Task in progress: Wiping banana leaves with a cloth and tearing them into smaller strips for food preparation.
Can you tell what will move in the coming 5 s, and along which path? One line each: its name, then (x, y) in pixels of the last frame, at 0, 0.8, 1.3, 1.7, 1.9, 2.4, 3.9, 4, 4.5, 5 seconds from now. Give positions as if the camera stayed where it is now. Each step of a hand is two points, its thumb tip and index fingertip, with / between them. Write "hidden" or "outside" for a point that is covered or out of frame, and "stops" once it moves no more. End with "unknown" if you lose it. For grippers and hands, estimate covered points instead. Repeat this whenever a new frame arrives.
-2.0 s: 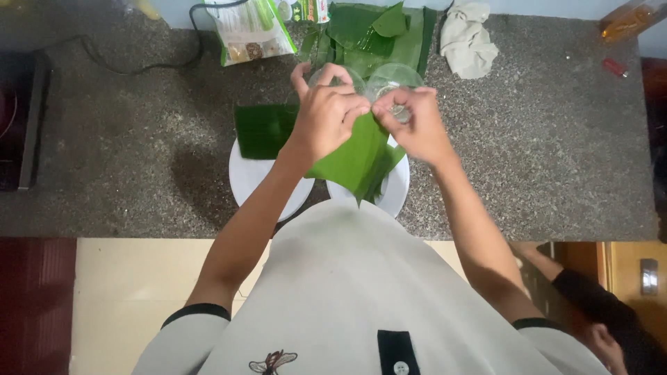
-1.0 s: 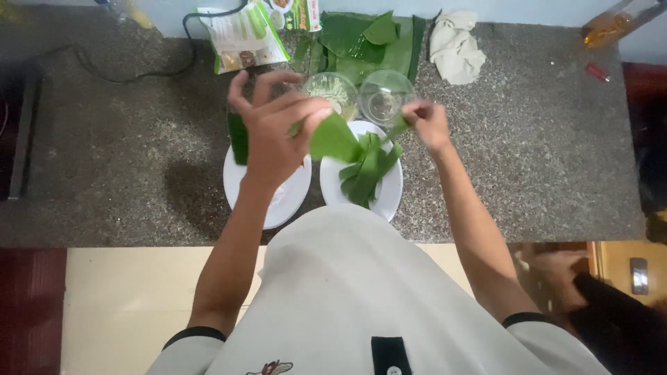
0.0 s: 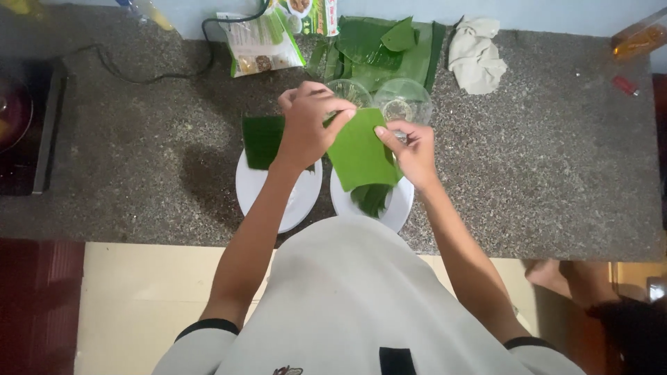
green banana leaf piece: (362, 151) (353, 168) (364, 170) (359, 163) (332, 147) (349, 163) (369, 156) (367, 160) (377, 168) (370, 172)
left hand: (353, 110)/(354, 112) (361, 125)/(360, 131) (367, 128)/(367, 133) (354, 124)/(354, 131) (323, 114)/(320, 105) (361, 115)/(359, 112) (358, 115)/(354, 112) (364, 118)/(358, 118) (365, 121)/(366, 119) (361, 123)/(364, 127)
right hand: (368, 131)/(369, 133) (367, 127)/(362, 129) (373, 130)/(370, 132) (387, 139)/(385, 142) (414, 150)/(411, 152) (370, 129)/(365, 133) (371, 117)/(365, 114) (369, 118)/(363, 117) (374, 118)/(368, 124) (371, 112)/(369, 121)

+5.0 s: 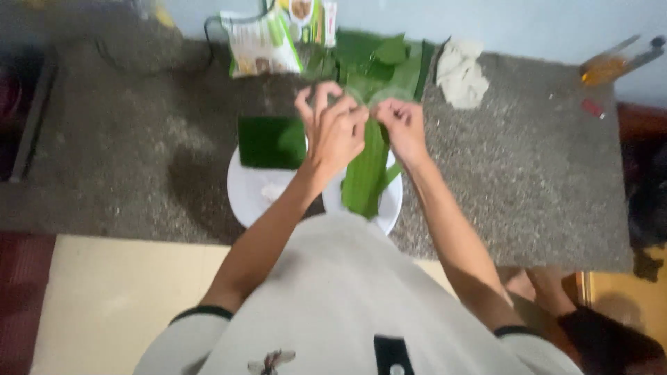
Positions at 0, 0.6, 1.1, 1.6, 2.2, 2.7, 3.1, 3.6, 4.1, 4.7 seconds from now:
green banana leaf piece: (366, 167) (331, 136) (352, 152) (362, 165) (359, 168) (359, 168) hidden hidden hidden hidden
green banana leaf piece: (272, 142) (272, 142) (272, 142) (272, 142) (257, 107) (259, 96) (251, 45) (343, 121) (369, 134) (361, 147)
left hand: (360, 117)/(363, 120) (319, 92)/(317, 91) (328, 107)/(329, 109) (269, 143)/(251, 141) (258, 150)/(229, 147) (252, 133)/(243, 136) (314, 129)/(306, 129) (361, 127)/(358, 118) (377, 132)/(374, 133) (375, 141)/(379, 137)
right hand: (370, 107)/(368, 116) (445, 131)/(445, 132) (387, 144)/(378, 151) (373, 172)/(376, 177) (391, 193)/(399, 191) (387, 189)/(391, 182) (319, 161)/(329, 129) (372, 118)/(372, 124) (385, 132)/(382, 128) (389, 136)/(381, 141)

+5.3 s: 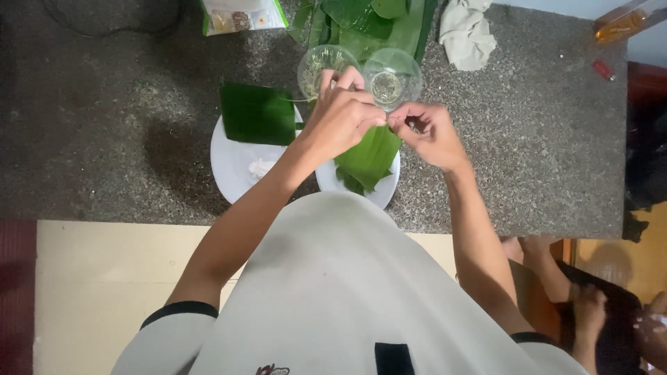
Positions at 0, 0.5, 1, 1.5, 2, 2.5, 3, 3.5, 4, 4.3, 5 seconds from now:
green banana leaf piece: (370, 154) (367, 139) (349, 122) (365, 131) (369, 136) (364, 146) (362, 166) (358, 114) (345, 105) (354, 129) (348, 133)
left hand: (384, 125)/(383, 122) (380, 108)/(377, 104) (356, 66)/(357, 63) (362, 81)/(362, 79) (370, 98)/(368, 92) (376, 97)/(369, 101) (369, 112)/(367, 112) (353, 75)/(354, 74) (331, 47)/(336, 52) (348, 65)/(347, 71) (361, 86)/(352, 95)
right hand: (389, 124)/(385, 125) (410, 112)/(409, 120) (426, 111)/(418, 119) (388, 106)/(384, 114) (382, 92)/(379, 89) (379, 98)/(372, 101) (371, 112)/(370, 115) (421, 114)/(419, 114) (402, 104)/(401, 99) (362, 98)/(359, 98) (364, 92)/(363, 94)

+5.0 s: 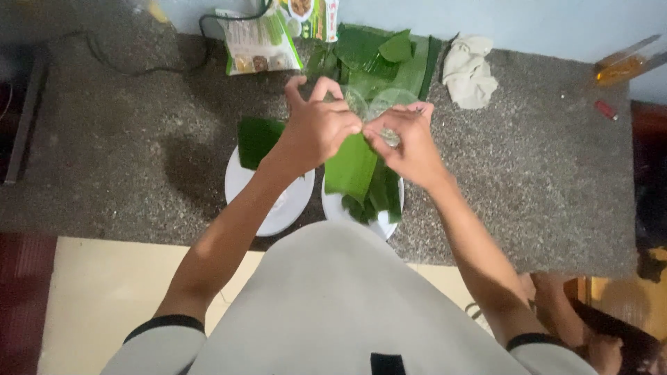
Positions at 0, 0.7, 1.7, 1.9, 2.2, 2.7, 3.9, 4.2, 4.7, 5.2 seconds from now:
green banana leaf piece: (350, 167) (361, 171) (359, 144) (354, 145) (357, 163) (357, 166) (361, 178) (362, 183) (365, 175) (359, 133)
left hand: (363, 126)/(355, 132) (369, 127)/(368, 136) (345, 105)/(347, 105) (336, 100)/(338, 98) (360, 117)/(359, 111) (359, 124)/(358, 119) (360, 141)/(365, 143) (360, 141)/(368, 143) (363, 139)/(374, 138) (329, 95)/(332, 98)
right hand: (365, 131)/(364, 133) (373, 141)/(370, 139) (416, 154)/(411, 156) (423, 167)/(418, 170) (391, 145)/(378, 145) (367, 145)/(363, 147) (372, 144)/(369, 147) (375, 142)/(370, 144) (371, 138)/(366, 140) (428, 158)/(428, 158)

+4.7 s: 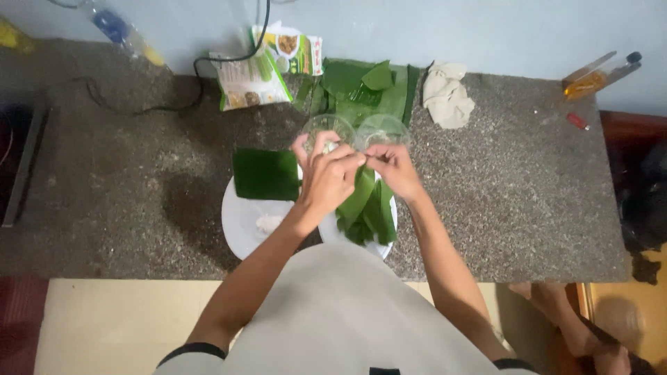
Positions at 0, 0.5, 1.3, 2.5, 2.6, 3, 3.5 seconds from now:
green banana leaf piece: (359, 196) (349, 157) (359, 193) (359, 206) (359, 206) hidden hidden
green banana leaf piece: (266, 174) (266, 174) (266, 174) (265, 170) (267, 169) (288, 170) (337, 190)
left hand: (354, 162)/(364, 161) (320, 125)/(323, 127) (345, 159)/(337, 152) (248, 182)/(235, 183) (260, 180)/(250, 181) (321, 179)/(311, 181) (368, 155)/(362, 136)
right hand: (361, 161)/(357, 163) (417, 176)/(417, 177) (362, 193)/(362, 197) (378, 215)/(384, 207) (375, 211)/(378, 205) (322, 208)/(326, 194) (379, 162)/(376, 157)

